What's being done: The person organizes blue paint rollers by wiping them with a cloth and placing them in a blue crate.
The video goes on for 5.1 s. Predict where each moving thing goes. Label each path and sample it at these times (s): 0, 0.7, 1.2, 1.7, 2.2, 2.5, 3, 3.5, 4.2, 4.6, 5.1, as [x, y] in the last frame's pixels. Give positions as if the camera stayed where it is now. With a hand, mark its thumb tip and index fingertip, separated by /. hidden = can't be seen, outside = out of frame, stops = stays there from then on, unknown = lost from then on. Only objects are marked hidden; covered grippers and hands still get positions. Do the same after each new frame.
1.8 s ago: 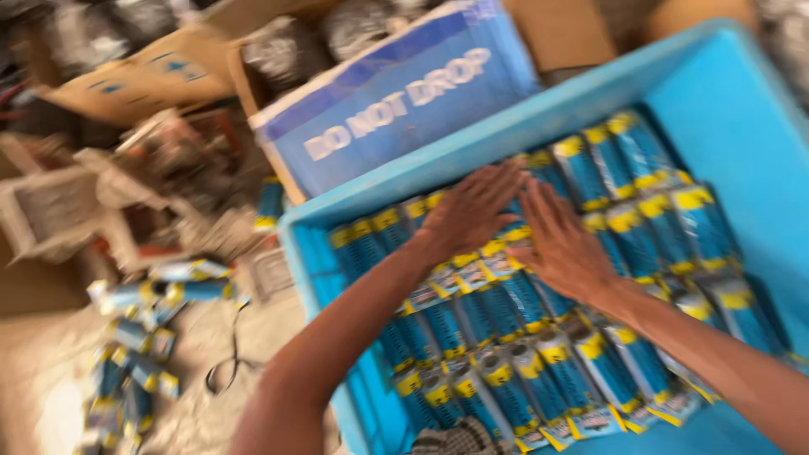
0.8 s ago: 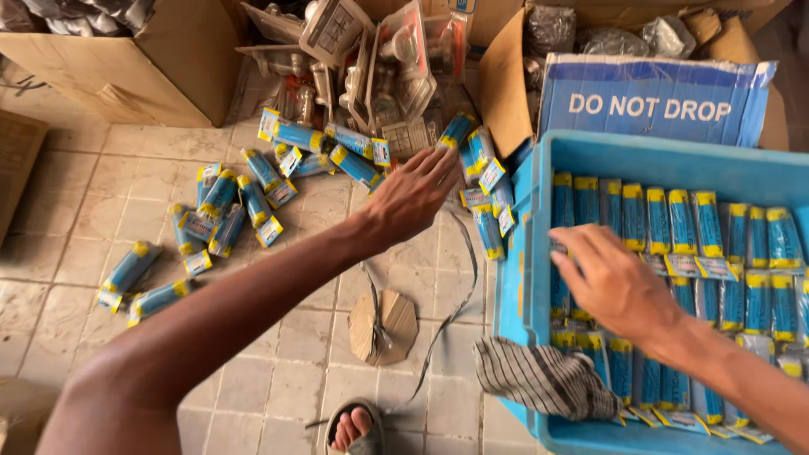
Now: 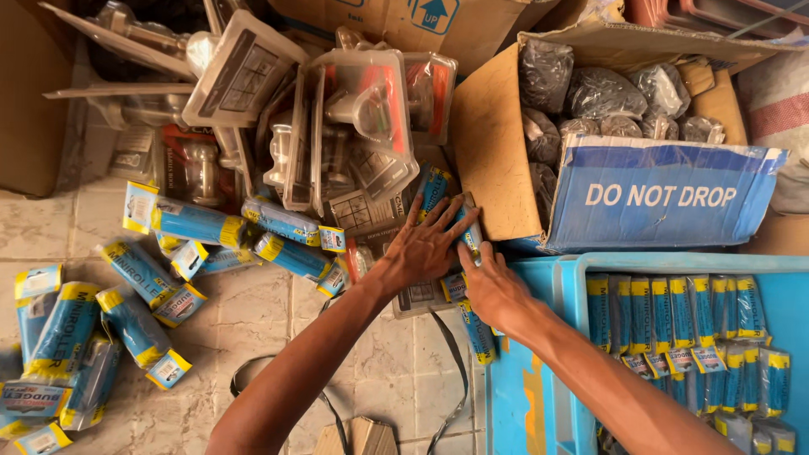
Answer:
checkered cloth: outside outside outside outside [497, 438] [507, 432] [512, 417] [521, 421] [551, 404] [587, 369] [565, 383]
packaged blue paint roller: [469, 230] [488, 351] outside outside outside outside outside outside outside outside [522, 448]
left hand: [450, 250]/[480, 208] [458, 321]/[469, 283] outside outside/[493, 441] outside outside outside outside outside outside [428, 416]/[465, 441]
right hand: [470, 286]/[463, 246] [538, 377]/[510, 329] [584, 429]/[547, 385] outside outside outside outside outside outside [646, 447]/[666, 451] [660, 446]/[603, 440]

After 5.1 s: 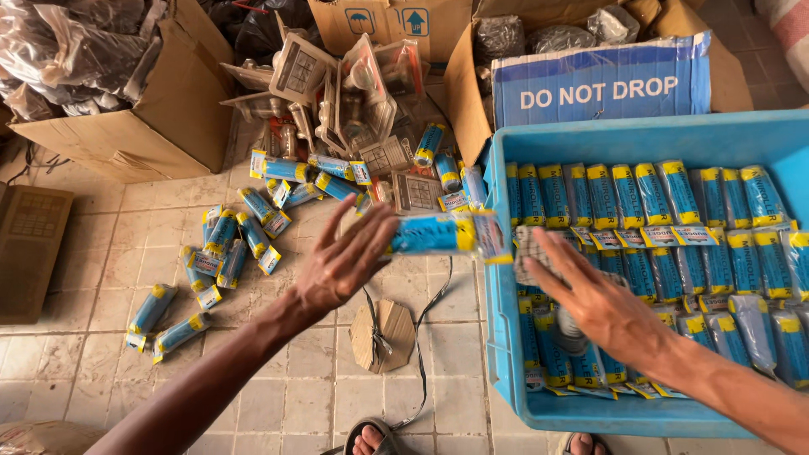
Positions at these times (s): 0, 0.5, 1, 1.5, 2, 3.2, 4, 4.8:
checkered cloth: [537, 263] [543, 325] [551, 340] [475, 280] [484, 279] [525, 248] [512, 283] [483, 366]
packaged blue paint roller: [437, 235] [461, 264] [459, 264] [464, 267] [469, 270] [435, 265] [450, 285] [456, 277]
left hand: [399, 249]/[395, 223] [422, 271]/[436, 243] [418, 265]/[433, 247] [435, 289]/[438, 283] [425, 284]/[433, 273] [396, 278]/[402, 258] [418, 296]/[433, 278] [414, 283]/[422, 260]
right hand: [605, 286]/[527, 260] [541, 289]/[507, 272] [536, 302]/[515, 285] [480, 317]/[441, 290] [475, 310]/[432, 301] [563, 263]/[519, 245] [494, 299]/[461, 284] [509, 408]/[487, 350]

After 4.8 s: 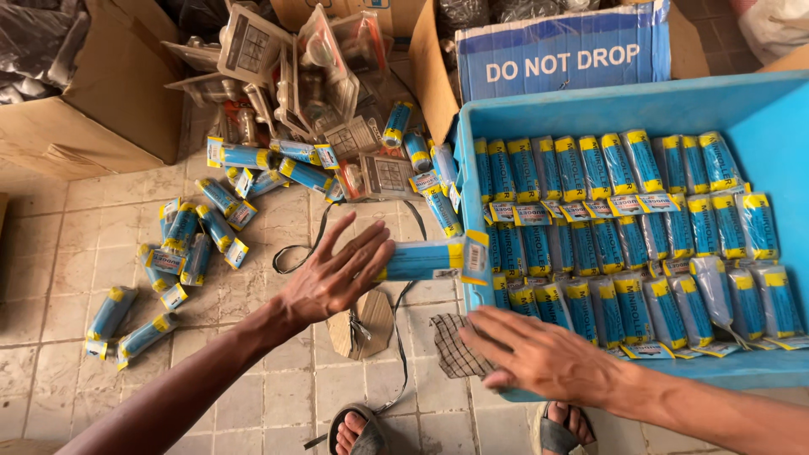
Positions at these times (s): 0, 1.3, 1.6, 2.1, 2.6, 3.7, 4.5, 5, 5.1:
checkered cloth: [460, 346] hidden hidden hidden [487, 349] stops
packaged blue paint roller: [427, 260] [640, 194] [626, 190] [614, 193] [646, 175] hidden hidden hidden hidden
packaged blue paint roller: [306, 176] [306, 176] [306, 176] [306, 176] [306, 176] [306, 176] [331, 213] [375, 244] [347, 240]
left hand: [385, 269]/[392, 245] [644, 164]/[688, 152] [617, 179]/[657, 158] [623, 199]/[648, 164] [633, 204]/[654, 155] [316, 215]/[325, 194] [299, 209]/[308, 190] [323, 246]/[341, 224] [303, 253]/[314, 223]
right hand: [486, 387]/[463, 332] [649, 219]/[670, 177] [623, 204]/[636, 172] [594, 225]/[622, 183] [641, 212]/[669, 167] [346, 217]/[337, 198] [354, 216]/[350, 223] [415, 225]/[406, 243] [436, 245]/[435, 233]

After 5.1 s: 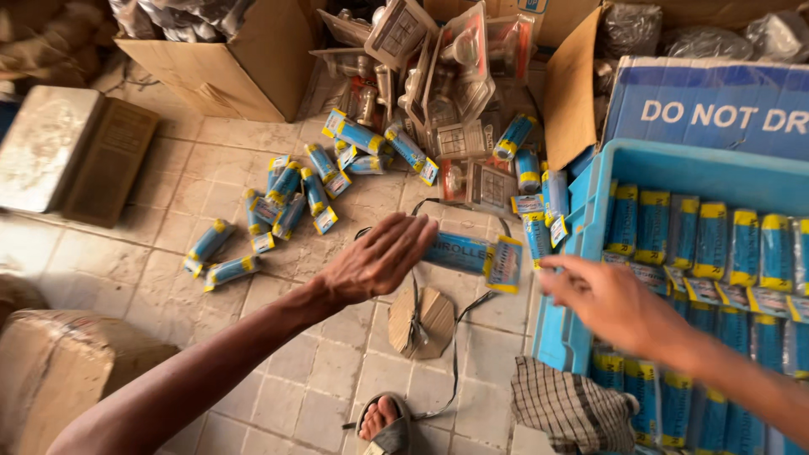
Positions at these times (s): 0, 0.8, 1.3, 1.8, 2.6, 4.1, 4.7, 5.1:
checkered cloth: [569, 407] [533, 323] [577, 363] [578, 355] [582, 332] [583, 361] [589, 364] [552, 309]
packaged blue paint roller: [465, 255] [472, 273] [476, 283] [480, 269] [480, 284] [487, 274] [486, 273] [509, 276]
left hand: [413, 253]/[432, 226] [450, 302]/[458, 288] [438, 274]/[450, 261] [431, 267]/[448, 252] [441, 283]/[459, 266] [448, 285]/[450, 251] [440, 261]/[453, 247] [441, 283]/[447, 278]
right hand: [543, 280]/[539, 265] [487, 325]/[468, 279] [560, 307]/[523, 276] [563, 300]/[530, 269] [549, 333]/[496, 307] [563, 317]/[543, 305] [561, 315]/[541, 292] [491, 318]/[448, 287]

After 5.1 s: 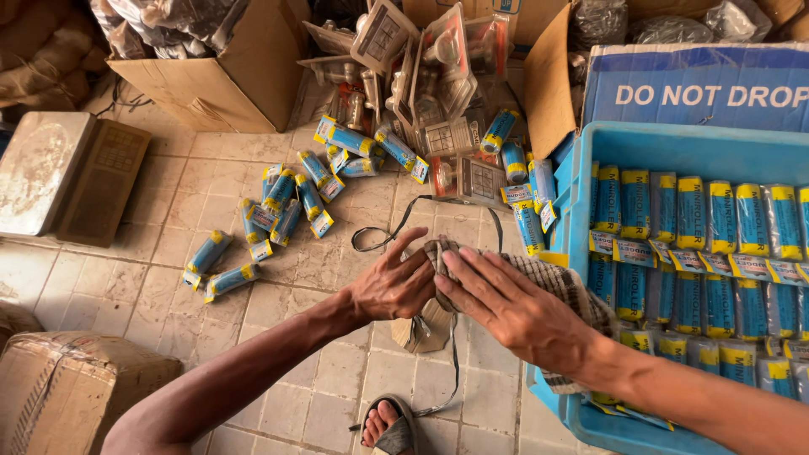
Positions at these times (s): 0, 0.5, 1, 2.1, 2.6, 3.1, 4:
checkered cloth: [537, 291] [548, 297] [536, 290] [563, 328] [629, 357] [585, 375] [585, 375]
packaged blue paint roller: [496, 263] hidden hidden [472, 285] [477, 263] [505, 294] [729, 280]
left hand: [431, 275]/[437, 271] [443, 285]/[450, 277] [443, 295]/[443, 280] [437, 292]/[446, 267] [440, 272]/[444, 244] [482, 304]/[494, 273] [743, 239]/[764, 232]
right hand: [481, 305]/[438, 278] [498, 318]/[447, 296] [509, 311]/[447, 298] [571, 331]/[513, 312] [648, 375]/[563, 348] [562, 340]/[525, 322] [719, 329]/[752, 277]

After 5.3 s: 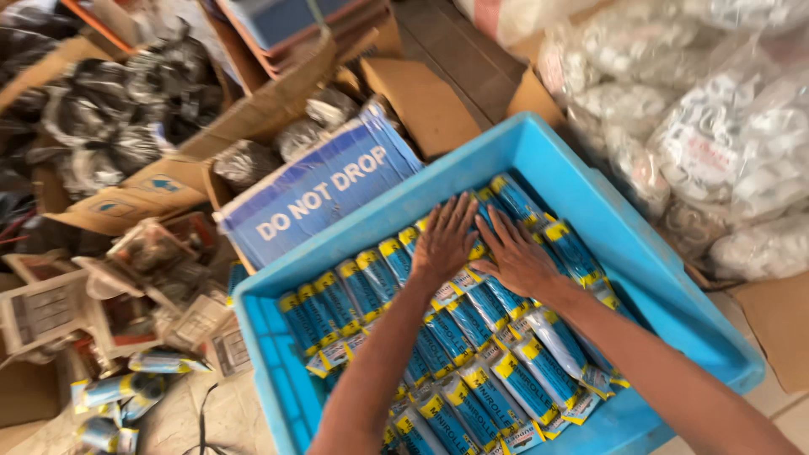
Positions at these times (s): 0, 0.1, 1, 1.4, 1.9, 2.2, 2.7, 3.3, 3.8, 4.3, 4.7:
packaged blue paint roller: [167, 363] [167, 363] [167, 363] [167, 363] [195, 360] [194, 426] outside outside outside outside hidden
left hand: [478, 230]/[478, 199] [475, 241]/[472, 209] outside [210, 388]/[201, 368] [206, 364]/[193, 344] [179, 433]/[177, 408] outside outside outside outside outside
right hand: [471, 266]/[476, 219] [474, 265]/[479, 218] outside [246, 408]/[225, 393] [247, 358]/[235, 339] [250, 406]/[250, 389] outside/[256, 428] outside outside outside outside

